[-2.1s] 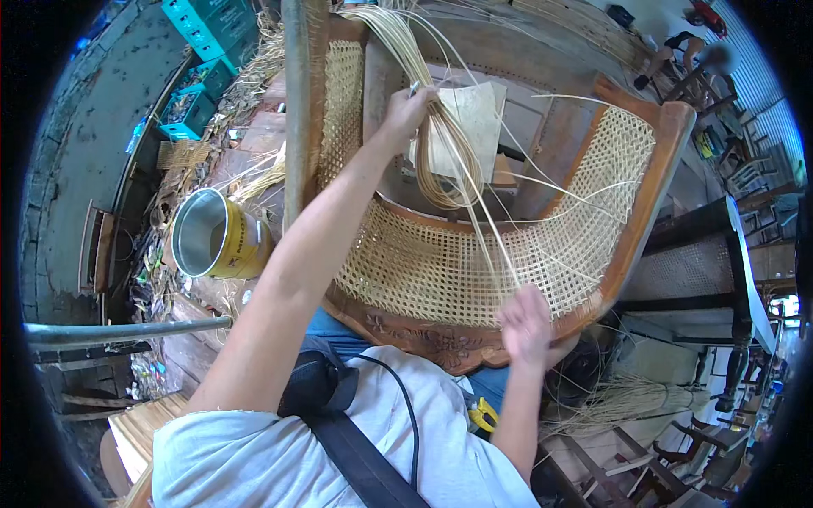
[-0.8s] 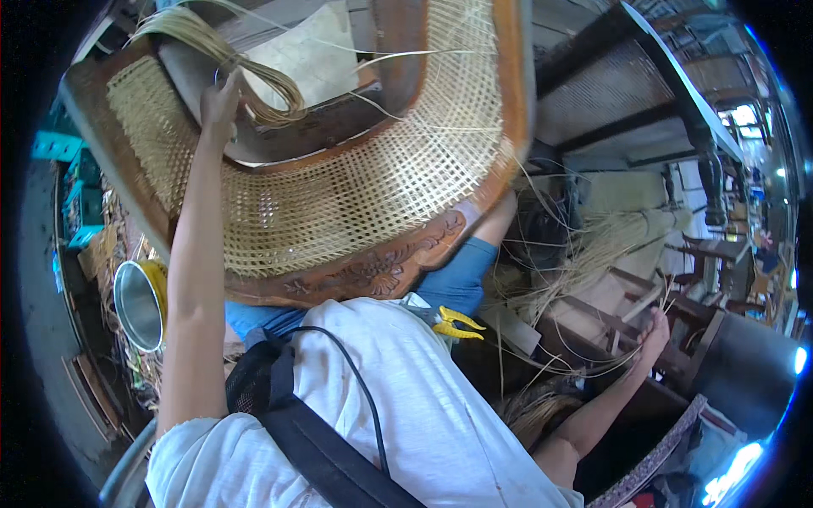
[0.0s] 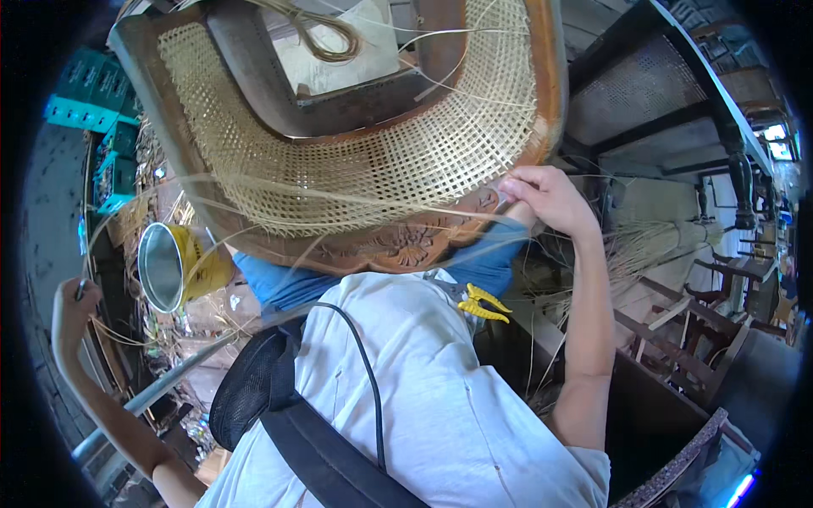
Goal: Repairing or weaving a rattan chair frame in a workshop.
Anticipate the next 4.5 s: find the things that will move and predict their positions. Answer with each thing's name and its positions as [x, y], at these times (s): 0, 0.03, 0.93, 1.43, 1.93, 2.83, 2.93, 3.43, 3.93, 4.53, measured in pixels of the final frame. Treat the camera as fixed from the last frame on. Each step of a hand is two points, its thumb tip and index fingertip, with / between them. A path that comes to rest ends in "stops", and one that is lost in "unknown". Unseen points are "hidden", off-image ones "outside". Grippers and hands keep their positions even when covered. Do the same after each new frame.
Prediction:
long rattan strand: [343, 199] [340, 189] [461, 273] [429, 242] [538, 195] [536, 199] [528, 205] [514, 193] [515, 174] [490, 199]
small silver metal tool: [80, 290] [88, 291] [362, 284] [356, 219] [327, 184] [267, 175] [253, 180] [445, 175] [376, 169] [441, 191]
left hand: [89, 288]/[86, 287] [97, 295]/[95, 296] [380, 299]/[382, 285] [389, 240]/[407, 234] [338, 202]/[341, 203] [276, 191]/[276, 193] [268, 194]/[266, 198] [469, 205]/[464, 210] [390, 202]/[402, 196] [464, 214]/[457, 210]
right hand: [512, 187]/[506, 190] [506, 186]/[502, 188] [727, 164]/[724, 151] [475, 284]/[463, 272] [701, 202]/[688, 191] [713, 239]/[707, 225] [713, 245]/[706, 232] [565, 178]/[548, 177] [721, 239]/[714, 235] [514, 194]/[505, 185]

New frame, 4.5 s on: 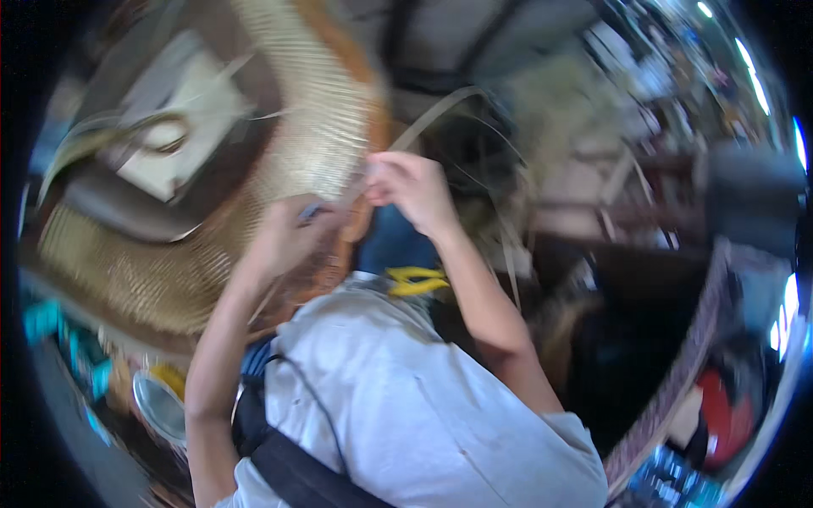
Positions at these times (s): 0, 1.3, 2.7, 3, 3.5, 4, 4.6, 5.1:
long rattan strand: [360, 188] [344, 203] [324, 205] [331, 186] [229, 286] [244, 285] [254, 223] [185, 204]
small silver metal tool: [310, 211] [277, 249] [310, 218] [283, 251] [167, 407] [159, 329] [183, 354] hidden
small white wad: hidden hidden [337, 178] [390, 106] [449, 36] [307, 159] [389, 67] [441, 34]
left hand: [340, 218]/[335, 217] [303, 249]/[306, 251] [315, 225]/[318, 214] [290, 253]/[288, 249] [186, 401]/[188, 399] [195, 316]/[170, 261] [201, 341]/[203, 327] unknown
right hand: [379, 168]/[369, 164] [603, 269]/[607, 278] [330, 182]/[340, 176] [376, 102]/[393, 106] [440, 33]/[452, 27] [300, 171]/[315, 145] [381, 65]/[392, 64] [446, 26]/[443, 28]

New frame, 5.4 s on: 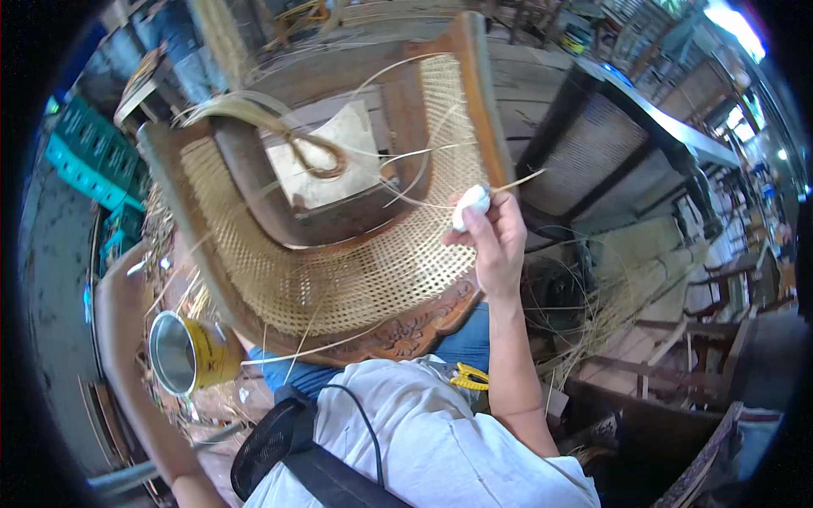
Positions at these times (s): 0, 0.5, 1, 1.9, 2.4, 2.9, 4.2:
long rattan strand: [318, 171] [413, 251] [374, 261] [347, 325] [216, 279] [229, 316] [186, 233]
small silver metal tool: [136, 267] [368, 281] [231, 322] [150, 316] [108, 310] [161, 318] [57, 284]
small white wad: [471, 206] [456, 220] [548, 204] hidden hidden hidden hidden
left hand: [138, 277]/[142, 243] [376, 283]/[378, 275] [240, 313]/[245, 310] [101, 263]/[104, 246] [139, 307]/[141, 301] [187, 319]/[186, 309] [71, 278]/[72, 276]
right hand: [470, 208]/[473, 197] [450, 218]/[462, 220] [544, 198]/[552, 204] [614, 400]/[613, 410] [565, 313]/[569, 320] [580, 283]/[581, 289] [342, 203]/[347, 215]

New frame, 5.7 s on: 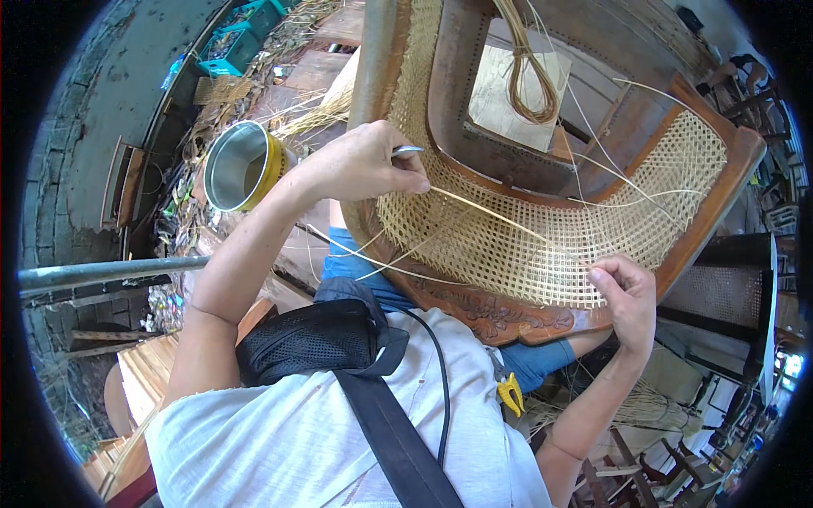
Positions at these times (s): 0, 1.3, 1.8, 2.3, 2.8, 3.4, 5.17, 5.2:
long rattan strand: [495, 216] [480, 195] [500, 193] [517, 223] [549, 269] [483, 271] [432, 228] [431, 230]
small silver metal tool: [406, 151] [327, 112] [331, 102] [448, 196] [522, 241] [534, 268] [529, 258] [527, 255]
yellow-handled snips: [509, 391] [509, 391] [509, 391] [509, 391] [509, 391] [493, 385] [505, 392] [505, 392]
left hand: [420, 186]/[408, 180] [344, 145]/[335, 143] [353, 138]/[334, 138] [453, 207]/[486, 185] [536, 257]/[537, 247] [548, 289]/[547, 288] [452, 178]/[450, 175] [436, 185]/[433, 182]
right hand: [593, 272]/[592, 272] [662, 311]/[661, 316] [685, 328]/[684, 334] [549, 276]/[547, 273] [558, 282]/[561, 288] [496, 395]/[508, 369] [518, 275]/[514, 269] [522, 269]/[519, 261]

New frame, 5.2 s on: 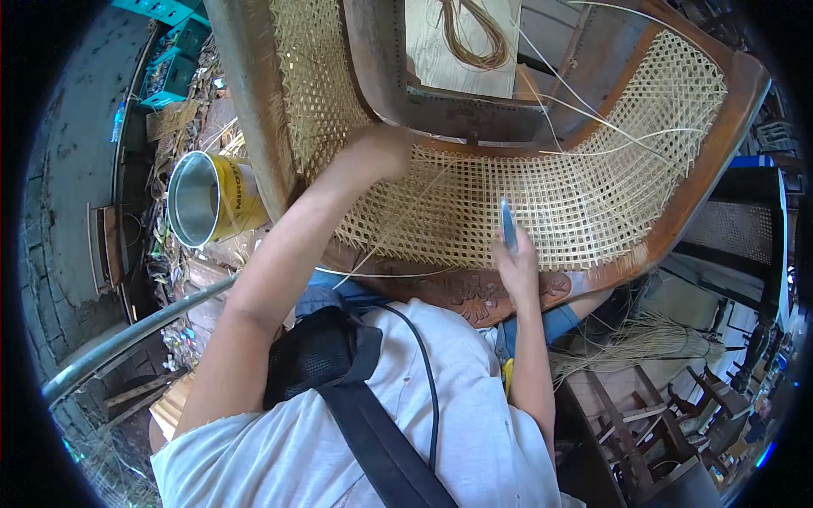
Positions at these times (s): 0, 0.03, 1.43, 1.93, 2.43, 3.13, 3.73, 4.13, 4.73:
long rattan strand: [394, 216] [394, 217] [449, 295] [503, 346] [503, 366] [447, 165] [429, 154] stops
small silver metal tool: [508, 225] [506, 220] [502, 298] hidden hidden [471, 199] [458, 177] [456, 177] [456, 167]
left hand: [403, 157]/[400, 152] [387, 168]/[385, 165] [422, 321]/[422, 318] [472, 257]/[476, 252] outside [430, 143]/[430, 141] [422, 143]/[424, 142] [427, 149]/[431, 148] [435, 161]/[433, 152]
right hand: [500, 246]/[495, 239] [503, 237]/[499, 229] [493, 269]/[483, 255] [552, 336]/[554, 344] [567, 349]/[570, 353] [466, 192]/[466, 199] [433, 163]/[431, 170] [432, 152]/[426, 161] [431, 171]/[436, 157]

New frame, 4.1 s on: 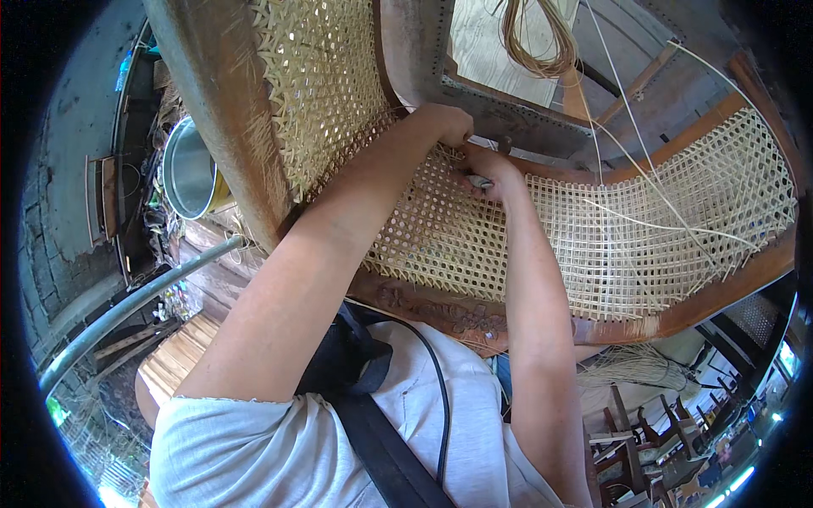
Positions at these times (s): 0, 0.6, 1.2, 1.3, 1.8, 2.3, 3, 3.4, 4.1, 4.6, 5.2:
long rattan strand: [457, 152] [455, 157] [453, 162] [446, 149] [501, 169] [469, 164] [467, 157] [467, 147] [474, 147] [465, 155] [464, 182]
small silver metal tool: [480, 182] [482, 172] [484, 161] [465, 152] [526, 195] [485, 182] hidden hidden [501, 185] [473, 154] [503, 202]
left hand: [453, 144]/[458, 142] [461, 160]/[460, 149] [439, 128]/[437, 124] [435, 119]/[432, 115] [500, 161]/[507, 145] [470, 149]/[468, 146] [463, 142]/[463, 140] [455, 146]/[457, 145] [466, 142]/[465, 143] [455, 161]/[460, 159] [451, 157]/[457, 155]
right hand: [459, 150]/[450, 157] [453, 166]/[460, 150] [472, 166]/[481, 171] [457, 164]/[467, 164] [512, 209]/[510, 208] [484, 196]/[487, 189] [465, 176]/[469, 177] [463, 173]/[466, 161] [470, 177]/[466, 151] [462, 172]/[471, 169] [499, 220]/[497, 203]

